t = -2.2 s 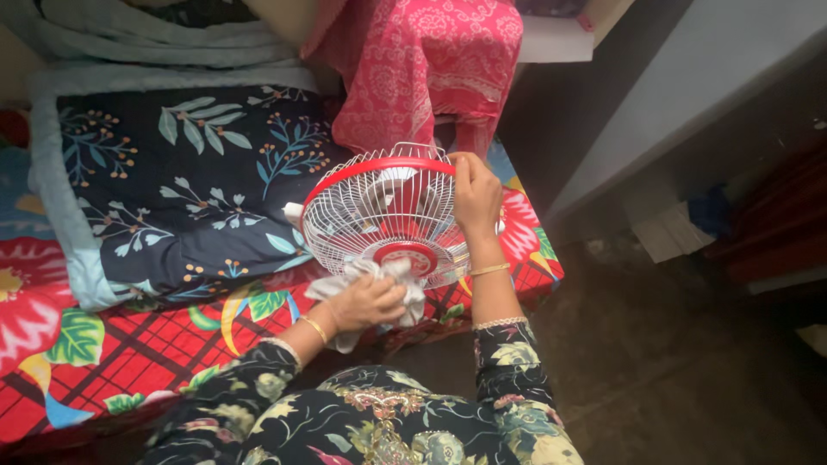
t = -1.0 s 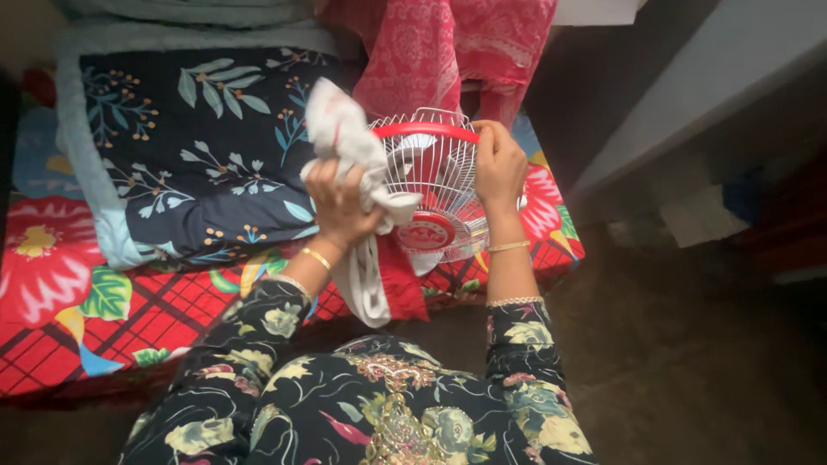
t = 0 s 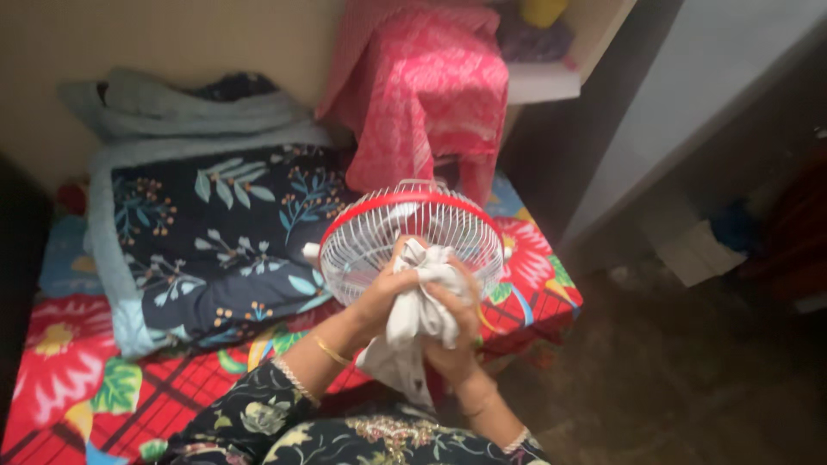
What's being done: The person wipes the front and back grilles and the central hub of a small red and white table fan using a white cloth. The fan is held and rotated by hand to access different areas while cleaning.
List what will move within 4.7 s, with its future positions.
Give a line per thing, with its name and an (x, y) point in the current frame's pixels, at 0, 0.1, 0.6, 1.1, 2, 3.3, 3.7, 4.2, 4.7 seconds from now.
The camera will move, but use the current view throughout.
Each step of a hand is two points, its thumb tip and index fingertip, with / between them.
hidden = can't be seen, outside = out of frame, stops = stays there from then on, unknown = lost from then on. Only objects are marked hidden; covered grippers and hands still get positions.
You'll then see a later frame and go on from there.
red and white table fan: (410, 248) (410, 248) (416, 258) (417, 266) stops
white cloth: (416, 304) (444, 273) (399, 307) (406, 253) (451, 218) (472, 242) (493, 284) (444, 250) (430, 318)
left hand: (425, 275)/(430, 244) (421, 258)/(424, 221) (419, 208)/(421, 182) (424, 199)/(422, 192) (410, 196)/(402, 208) (442, 226)/(402, 216) (437, 220)/(398, 211) (421, 209)/(409, 202) (417, 196)/(407, 199)
right hand: (406, 316)/(437, 284) (466, 273)/(483, 256) (398, 328)/(392, 323) (403, 259)/(408, 232) (424, 228)/(437, 199) (500, 214)/(510, 194) (513, 253)/(528, 234) (433, 242)/(452, 209) (428, 324)/(439, 309)

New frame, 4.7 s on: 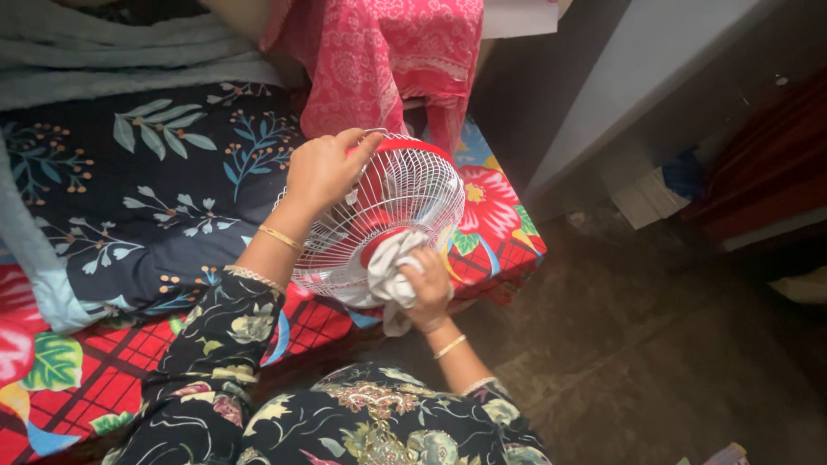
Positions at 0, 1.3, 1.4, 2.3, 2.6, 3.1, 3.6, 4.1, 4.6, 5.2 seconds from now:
white cloth: (394, 271) (377, 252) (381, 273) (383, 282) (415, 216) (383, 275) (434, 217) (409, 267) (426, 230) (444, 217)
left hand: (376, 136)/(364, 139) (384, 149)/(363, 135) (387, 157)/(362, 139) (382, 159)/(361, 137) (394, 181)/(384, 139) (398, 207)/(395, 146) (399, 216)/(397, 144) (405, 207)/(402, 144) stops
right hand: (391, 276)/(403, 261) (367, 257)/(373, 240) (373, 280)/(378, 266) (379, 292)/(379, 282) (424, 198)/(440, 171) (375, 280)/(385, 264) (436, 194)/(468, 170) (410, 263)/(425, 251) (411, 240)/(446, 217) (448, 180)/(458, 154)

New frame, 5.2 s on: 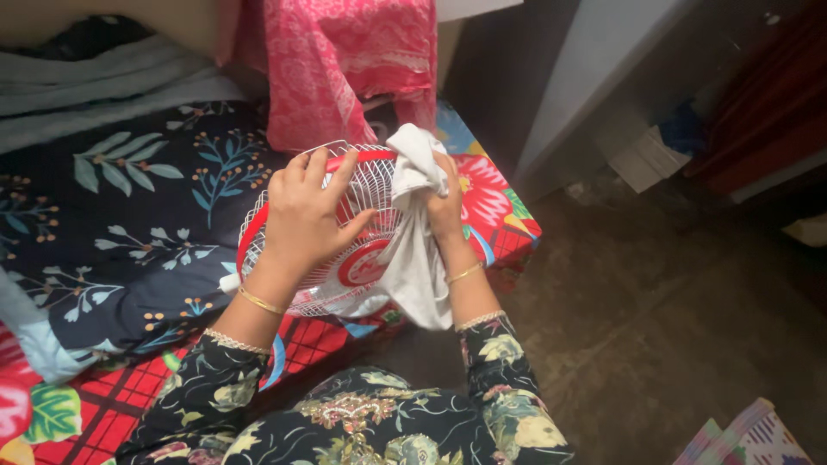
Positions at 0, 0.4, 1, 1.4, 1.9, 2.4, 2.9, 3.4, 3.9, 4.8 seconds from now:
red and white table fan: (341, 232) (340, 236) (337, 237) (338, 226) (333, 218) (337, 217) (332, 225) (323, 225) (329, 229) (342, 242)
white cloth: (416, 220) (421, 235) (415, 239) (347, 277) (387, 262) (341, 300) (389, 230) (339, 253) (351, 271) (351, 311)
left hand: (372, 217)/(353, 152) (370, 235)/(356, 157) (352, 197)/(349, 151) (336, 178)/(335, 140) (322, 163)/(307, 126) (320, 163)/(302, 128) (335, 176)/(313, 131) (311, 166)/(298, 128) (289, 157)/(303, 149) (301, 210)/(329, 175)
right hand: (414, 181)/(422, 152) (435, 211)/(461, 199) (407, 233)/(433, 216) (347, 276)/(347, 270) (392, 276)/(398, 250) (344, 315)/(336, 295) (386, 230)/(389, 215) (350, 262)/(357, 242) (340, 288)/(350, 265) (358, 325)/(358, 316)

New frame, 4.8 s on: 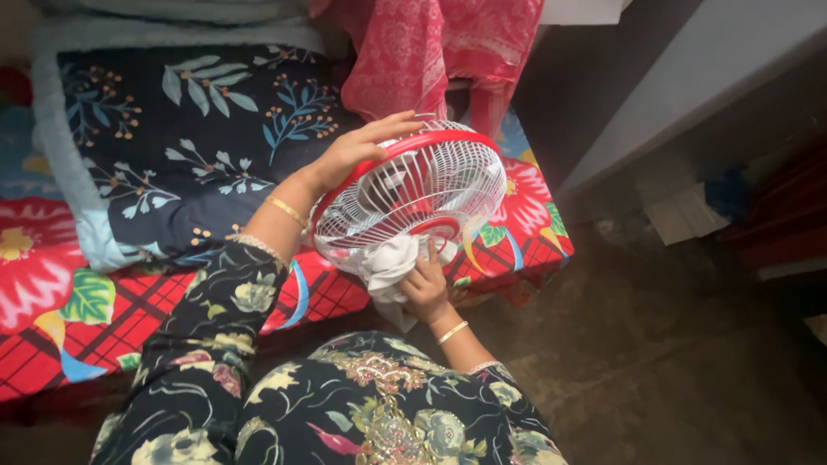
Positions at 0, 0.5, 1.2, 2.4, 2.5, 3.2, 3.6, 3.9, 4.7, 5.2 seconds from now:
red and white table fan: (411, 196) (412, 200) (406, 205) (435, 185) (430, 185) (427, 179) (422, 191) (411, 185) (426, 187) (427, 189)
white cloth: (390, 269) (350, 211) (372, 282) (478, 214) (492, 218) (486, 206) (483, 138) (459, 188) (476, 149) (448, 252)
left hand: (383, 154)/(417, 129) (384, 115)/(423, 129) (393, 145)/(411, 130) (431, 153)/(420, 120) (433, 154)/(419, 118) (432, 167)/(410, 113) (435, 167)/(402, 93) (432, 163)/(389, 88) (430, 152)/(406, 113) (429, 153)/(406, 113)
right hand: (393, 283)/(396, 275) (346, 238)/(353, 213) (356, 294)/(336, 278) (520, 149)/(525, 143) (519, 150)/(524, 139) (496, 117)/(500, 112) (403, 127)/(412, 98) (472, 111)/(484, 99) (455, 151)/(485, 121) (449, 244)/(469, 226)

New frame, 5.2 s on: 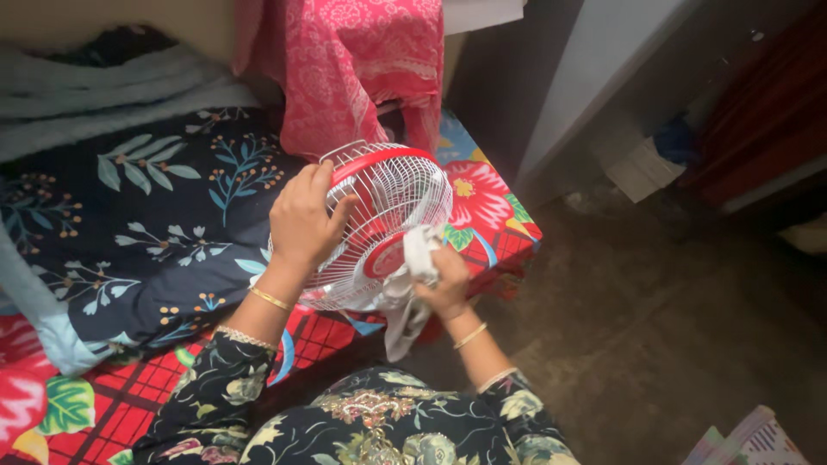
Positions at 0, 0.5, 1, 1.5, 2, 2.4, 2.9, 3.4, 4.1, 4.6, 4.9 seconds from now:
white cloth: (411, 278) (389, 241) (405, 258) (390, 290) (394, 203) (387, 294) (428, 228) (437, 259) (439, 280) (439, 189) (451, 251)
left hand: (357, 196)/(327, 161) (351, 190)/(329, 161) (361, 192)/(329, 158) (358, 190)/(324, 155) (347, 190)/(316, 151) (348, 191)/(318, 155) (367, 230)/(368, 180) (379, 229)/(373, 166) (382, 231)/(376, 174) (371, 216)/(348, 168) (370, 213)/(347, 166)
right hand: (411, 270)/(424, 248) (375, 238)/(390, 202) (387, 250)/(410, 224) (393, 288)/(384, 272) (385, 212)/(402, 166) (402, 305)/(396, 290) (410, 246)/(445, 212) (429, 252)/(444, 228) (430, 274)/(470, 256) (436, 187)/(460, 165) (450, 237)/(466, 220)

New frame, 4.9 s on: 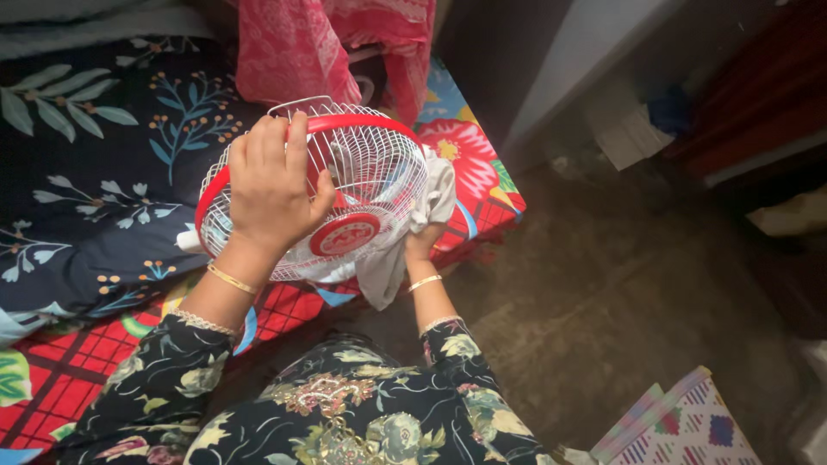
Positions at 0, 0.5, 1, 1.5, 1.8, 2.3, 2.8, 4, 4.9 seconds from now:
red and white table fan: (317, 194) (322, 186) (341, 171) (336, 166) (331, 159) (311, 177) (298, 188) (309, 198) (309, 191)
white cloth: (420, 217) (494, 169) (406, 226) (410, 146) (407, 246) (394, 254) (366, 170) (320, 286) (335, 280)
left hand: (327, 173)/(299, 115) (338, 174)/(304, 119) (342, 170)/(307, 117) (337, 163)/(300, 115) (342, 162)/(298, 111) (333, 164)/(297, 108) (319, 164)/(300, 106) (298, 134)/(301, 100) (310, 138)/(292, 89)
right hand: (419, 202)/(437, 184) (508, 151)/(512, 148) (423, 172)/(425, 173) (425, 171)/(427, 168) (382, 210)/(381, 205) (403, 237)/(398, 232) (350, 173)/(364, 136) (330, 289)/(326, 283) (345, 281)/(343, 279)

